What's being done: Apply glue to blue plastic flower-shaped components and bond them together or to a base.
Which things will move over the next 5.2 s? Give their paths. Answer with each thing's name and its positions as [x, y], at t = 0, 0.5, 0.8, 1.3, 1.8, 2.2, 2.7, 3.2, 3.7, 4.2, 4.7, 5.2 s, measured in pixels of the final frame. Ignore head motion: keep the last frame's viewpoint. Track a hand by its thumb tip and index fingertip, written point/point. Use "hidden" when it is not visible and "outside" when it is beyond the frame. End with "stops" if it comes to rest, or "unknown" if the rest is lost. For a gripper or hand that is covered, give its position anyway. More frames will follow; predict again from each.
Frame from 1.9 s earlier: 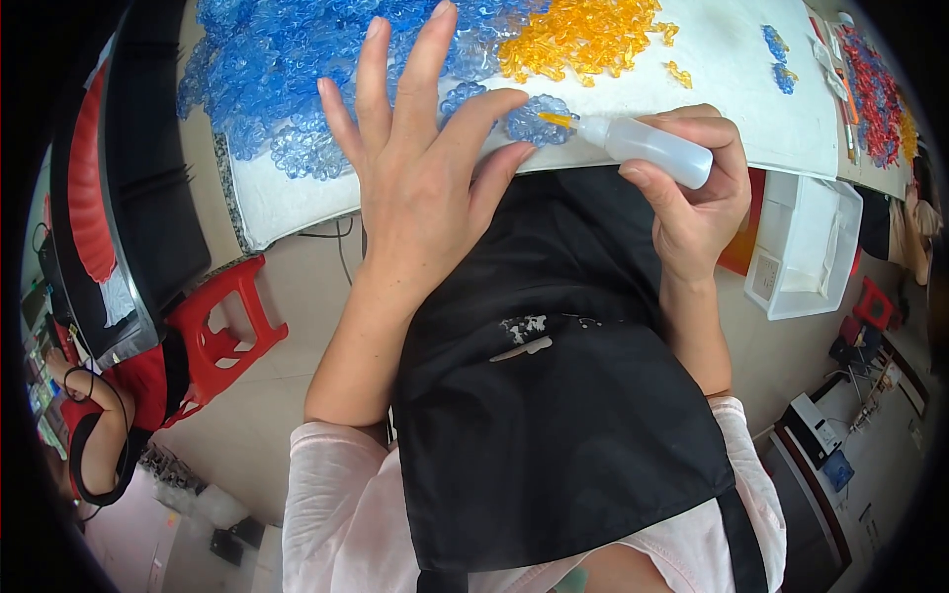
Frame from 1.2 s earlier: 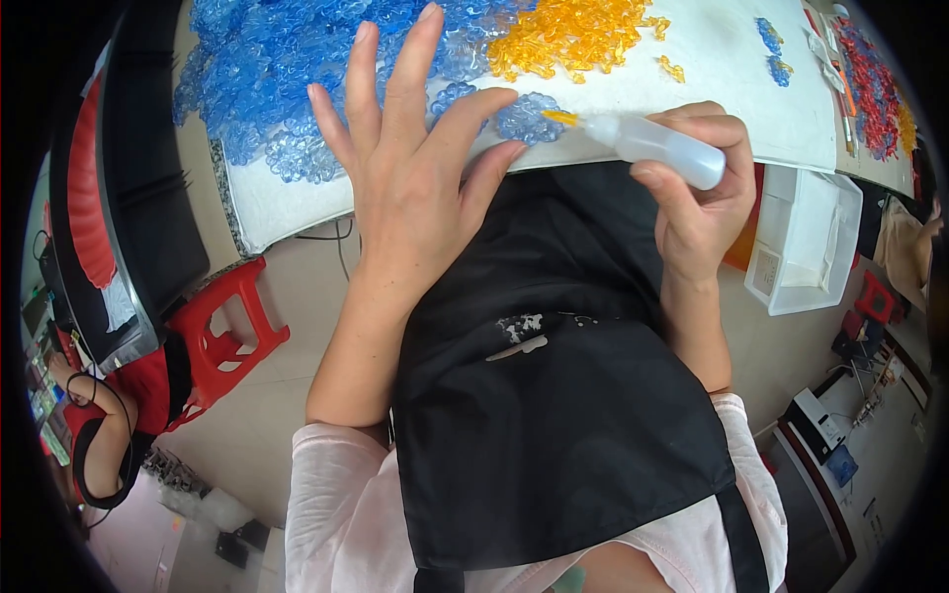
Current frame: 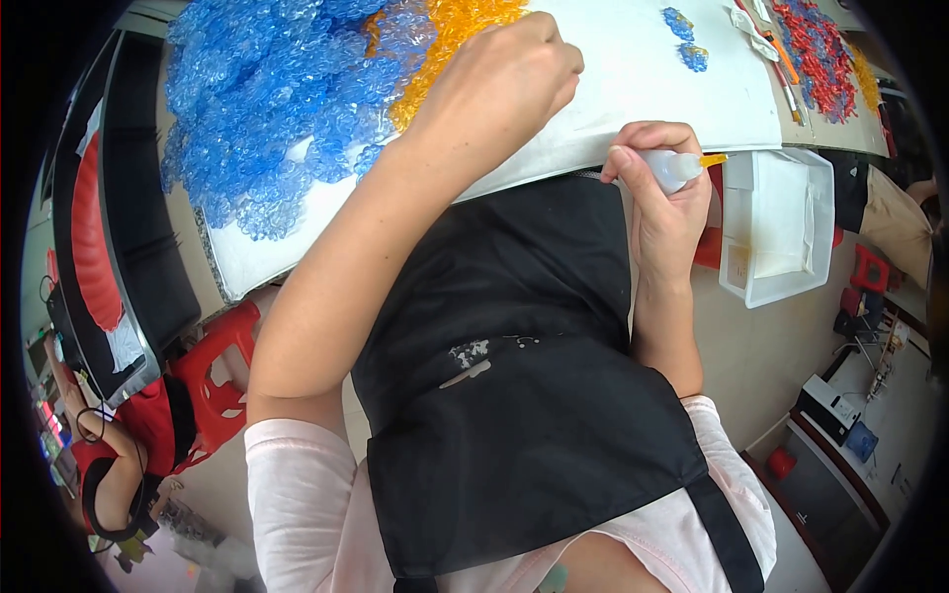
glue bottle with yellow nozzle: [672, 169] [575, 208] [565, 151] [518, 115] [504, 110] [494, 116] [479, 119] [460, 124] [455, 122] [449, 124] [527, 139] [740, 211]
blue plastic flower: hidden [439, 162] [439, 162] [448, 160] [452, 162] [452, 161] [451, 160] [446, 162] [446, 158] [446, 157] [452, 160] [606, 45]
small orange plastic piece: hidden [504, 214] [479, 168] [453, 148] [450, 151] [446, 151] [443, 151] [433, 155] [430, 154] [431, 155] [446, 156] hidden
left hand: [565, 77]/[557, 76] [488, 228]/[480, 205] [426, 194]/[402, 146] [444, 183]/[423, 151] [448, 182]/[426, 150] [445, 181]/[427, 150] [448, 179]/[422, 149] [441, 178]/[419, 153] [442, 174]/[421, 149] [437, 177]/[420, 151] [434, 183]/[422, 152] [668, 78]/[660, 45]
right hand: [613, 153]/[638, 136] [506, 220]/[502, 195] [495, 169]/[495, 159] [460, 148]/[472, 126] [462, 145]/[469, 139] [457, 144]/[466, 126] [447, 149]/[453, 116] [450, 145]/[458, 130] [448, 140]/[454, 128] [446, 142]/[454, 129] [477, 152]/[496, 112] [696, 181]/[711, 165]

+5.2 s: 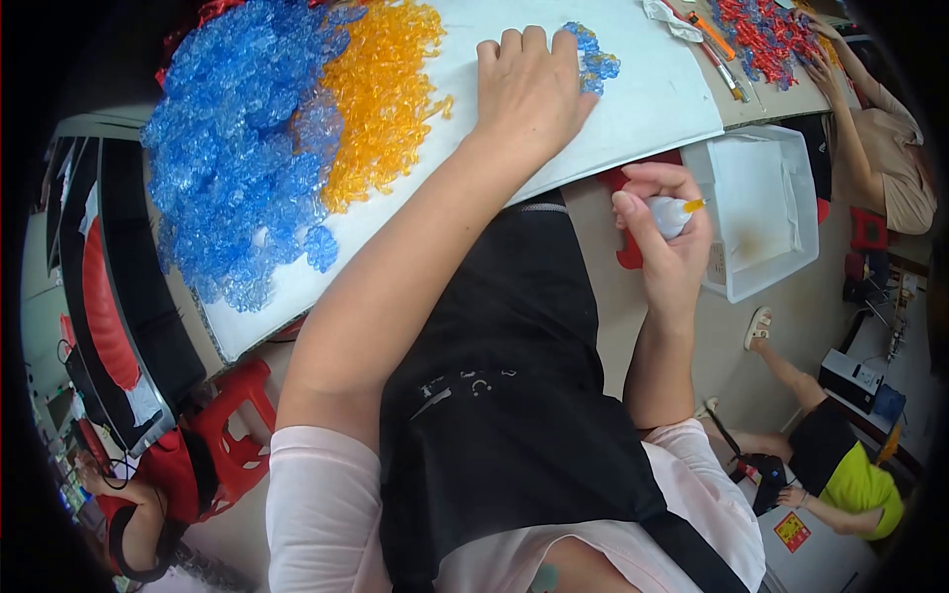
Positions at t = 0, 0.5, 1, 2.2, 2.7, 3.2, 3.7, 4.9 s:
glue bottle with yellow nozzle: [669, 215] [681, 215] [641, 204] [490, 200] [452, 195] [441, 201] [445, 202] [410, 229]
blue plastic flower: [516, 80] [602, 13] [579, 2] stops
blue plastic flower: [319, 248] [319, 248] [319, 248] [319, 248] [319, 248] [349, 251] [349, 249] hidden
left hand: [585, 95]/[570, 64] [612, 30]/[606, 5] [376, 208]/[364, 183] [356, 274]/[321, 248] [342, 277]/[322, 254] [355, 272]/[336, 254] [320, 273]/[304, 250] unknown
right hand: [615, 197]/[629, 176] [635, 195]/[645, 182] [590, 198]/[596, 174] [482, 233]/[490, 170] [448, 213]/[453, 165] [434, 227]/[442, 173] [437, 222]/[445, 174] [397, 257]/[403, 211]

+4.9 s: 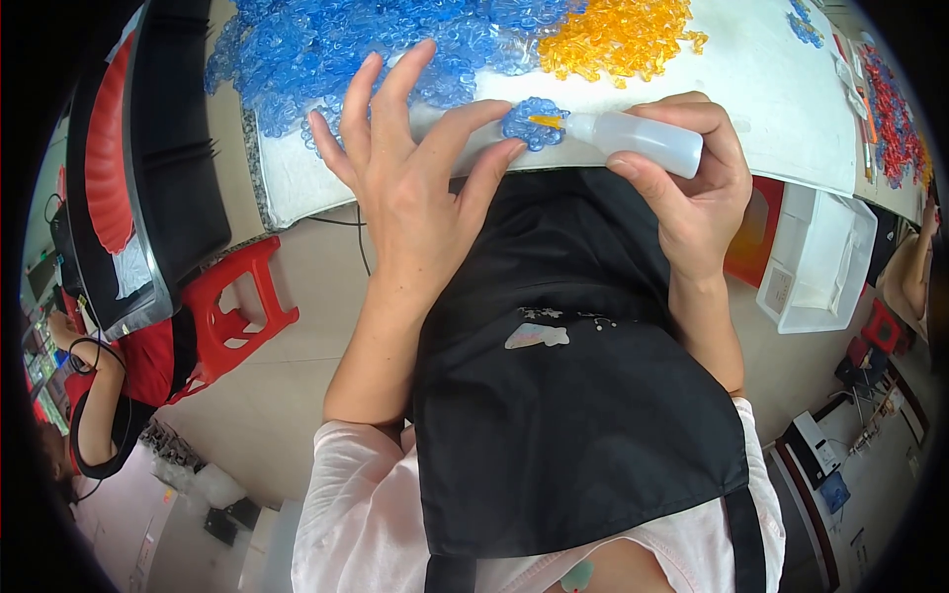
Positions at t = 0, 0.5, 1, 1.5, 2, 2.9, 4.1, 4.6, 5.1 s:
glue bottle with yellow nozzle: [641, 141] [639, 141] [643, 143] [772, 166] [784, 180] [675, 201] [588, 83] [574, 81] [566, 82]
small orange plastic piece: hidden hidden hidden hidden hidden [601, 197] [536, 117] stops
right hand: [604, 162]/[642, 117] [602, 165]/[640, 120] [605, 168]/[641, 125] [754, 169]/[774, 141] [756, 160]/[782, 149] [600, 204]/[608, 187] [552, 103]/[562, 88] [542, 104]/[554, 69] [532, 110]/[542, 72]

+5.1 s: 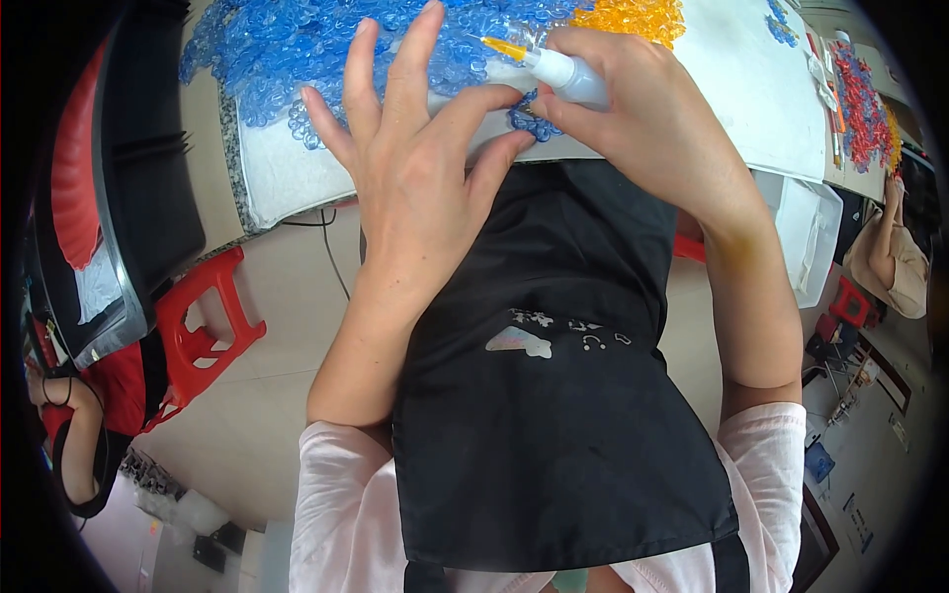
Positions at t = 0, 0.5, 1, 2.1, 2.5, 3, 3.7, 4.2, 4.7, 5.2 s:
glue bottle with yellow nozzle: [568, 76] [562, 73] [558, 72] [760, 179] [789, 225] [762, 189] [725, 183] [711, 182] [712, 149] [689, 131]
blue plastic flower: [534, 117] [533, 115] [531, 113] [591, 136] [762, 94] [786, 77] stops
blue plastic flower: hidden hidden hidden hidden hidden hidden [493, 98] [512, 95] [543, 113] [534, 119]
small orange plastic piece: [531, 108] [529, 103] [522, 101] [591, 134] [695, 96] [788, 76] stops
left hand: [524, 128]/[519, 98] [505, 140]/[508, 101] [503, 138]/[510, 101] [566, 146]/[577, 116] [750, 90]/[750, 69] [437, 77]/[421, 36] [467, 121]/[467, 94] [464, 123]/[483, 89] [520, 149]/[517, 104] [515, 149]/[501, 103]
right hand: [535, 102]/[542, 65] [537, 99]/[545, 64] [535, 94]/[541, 56] [717, 157]/[724, 149] [756, 196]/[764, 191] [724, 169]/[730, 161] [675, 173]/[684, 162] [668, 174]/[687, 142] [705, 171]/[706, 115] [669, 161]/[691, 108]

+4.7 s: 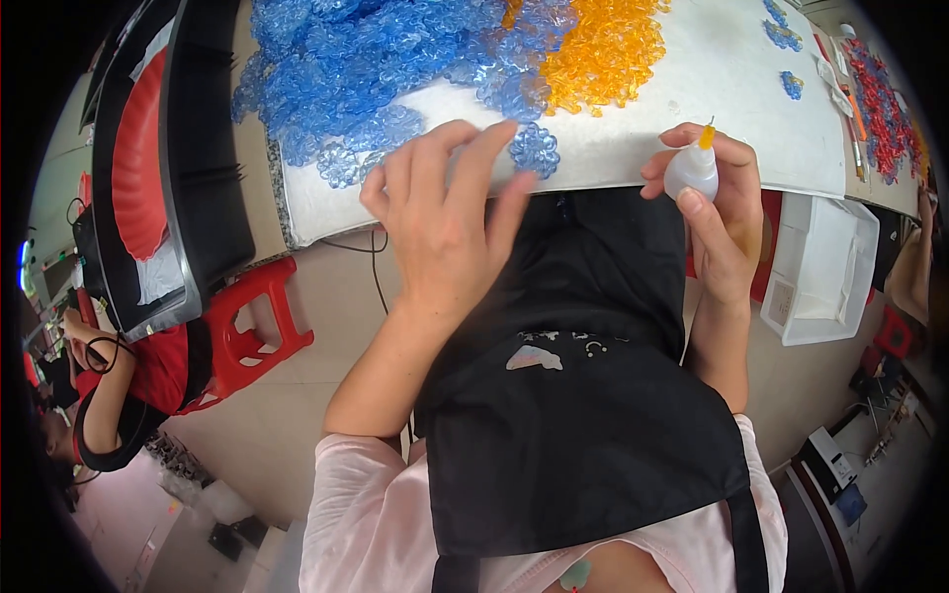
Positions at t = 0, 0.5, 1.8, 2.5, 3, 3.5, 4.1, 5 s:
glue bottle with yellow nozzle: [692, 169] [665, 154] [622, 166] [622, 166] [621, 170] [701, 177] [717, 179] [653, 223]
left hand: [515, 184]/[506, 144] [514, 183]/[495, 143] [515, 182]/[499, 144] [517, 180]/[500, 144] [515, 180]/[499, 142] [530, 154]/[521, 117] [606, 103]/[592, 82] [561, 227]/[568, 216]
right hand: [685, 192]/[686, 135] [644, 185]/[667, 130] [587, 189]/[616, 143] [587, 191]/[616, 147] [587, 193]/[616, 151] [669, 197]/[708, 154] [691, 196]/[712, 151] [591, 227]/[600, 205]

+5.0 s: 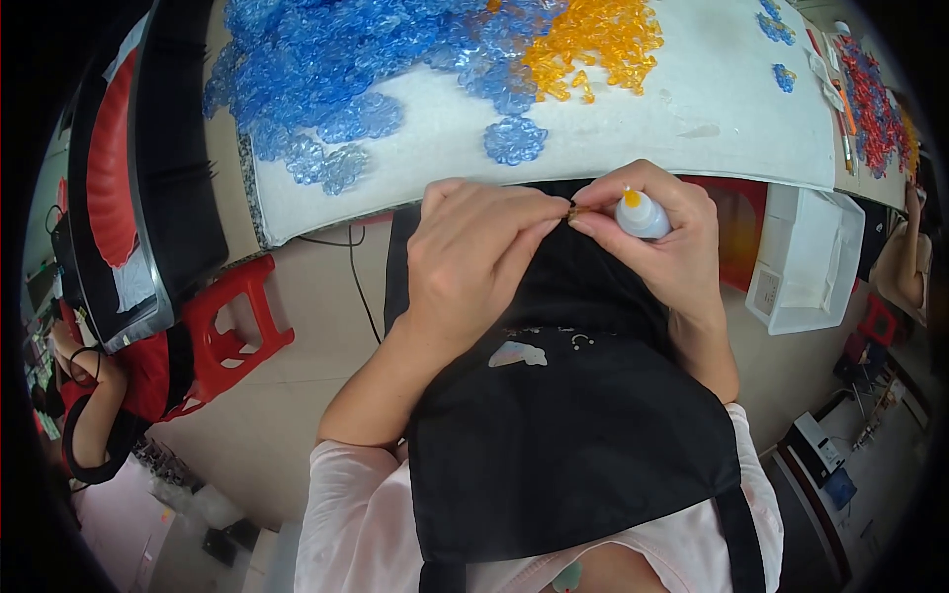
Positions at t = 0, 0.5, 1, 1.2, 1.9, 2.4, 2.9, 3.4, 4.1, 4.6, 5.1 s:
glue bottle with yellow nozzle: [641, 215] [617, 151] [576, 107] [570, 106] [558, 100] [548, 99] [547, 98] [537, 100] [529, 99] [525, 96] [745, 113]
blue plastic flower: [515, 141] [515, 141] [517, 144] [516, 144] [517, 145] [515, 143] [516, 140] [511, 143] [507, 142] [508, 139] [705, 127]
small orange plastic piece: [572, 213] [537, 164] [518, 135] [517, 135] [511, 134] [510, 135] [511, 133] [504, 135] [501, 132] hidden hidden
left hand: [544, 220]/[552, 209] [508, 187]/[497, 155] [500, 166]/[490, 132] [500, 166]/[490, 131] [501, 165]/[491, 130] [500, 162]/[489, 131] [500, 160]/[486, 132] [497, 161]/[486, 130] [493, 158]/[484, 129] [494, 158]/[486, 127] [523, 220]/[537, 202]
right hand: [576, 220]/[586, 197] [553, 169]/[565, 153] [528, 134]/[545, 108] [528, 133]/[545, 108] [521, 128]/[540, 106] [517, 125]/[527, 86] [516, 122]/[529, 76] [517, 124]/[529, 106] [508, 116]/[518, 69] [512, 114]/[521, 76] [708, 117]/[717, 103]

